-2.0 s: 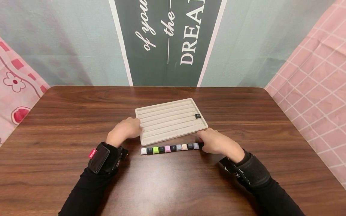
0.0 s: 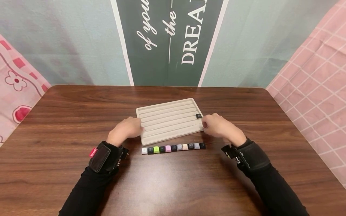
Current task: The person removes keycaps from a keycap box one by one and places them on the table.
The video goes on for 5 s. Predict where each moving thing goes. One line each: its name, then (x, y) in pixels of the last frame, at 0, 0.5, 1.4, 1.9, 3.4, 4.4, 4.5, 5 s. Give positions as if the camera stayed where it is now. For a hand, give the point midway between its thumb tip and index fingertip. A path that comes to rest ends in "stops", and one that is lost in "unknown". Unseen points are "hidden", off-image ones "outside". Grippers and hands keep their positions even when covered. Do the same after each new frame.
right hand: (211, 130) (210, 124) (207, 115) (205, 114) (203, 116) stops

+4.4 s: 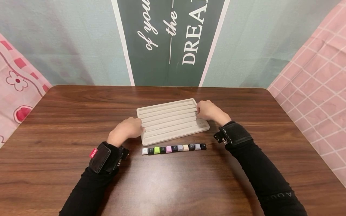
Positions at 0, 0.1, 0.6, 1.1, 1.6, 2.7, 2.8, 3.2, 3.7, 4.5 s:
right hand: (202, 116) (203, 117) (203, 117) (203, 117) (202, 118) (202, 118) (202, 118) (204, 118) (206, 119) (210, 124)

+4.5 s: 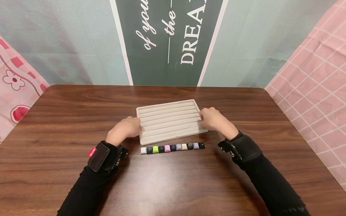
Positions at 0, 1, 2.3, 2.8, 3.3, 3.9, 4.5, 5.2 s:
black keycap: hidden hidden (205, 134) (205, 140) (206, 143) stops
right hand: (209, 123) (213, 133) (211, 139) (212, 140) stops

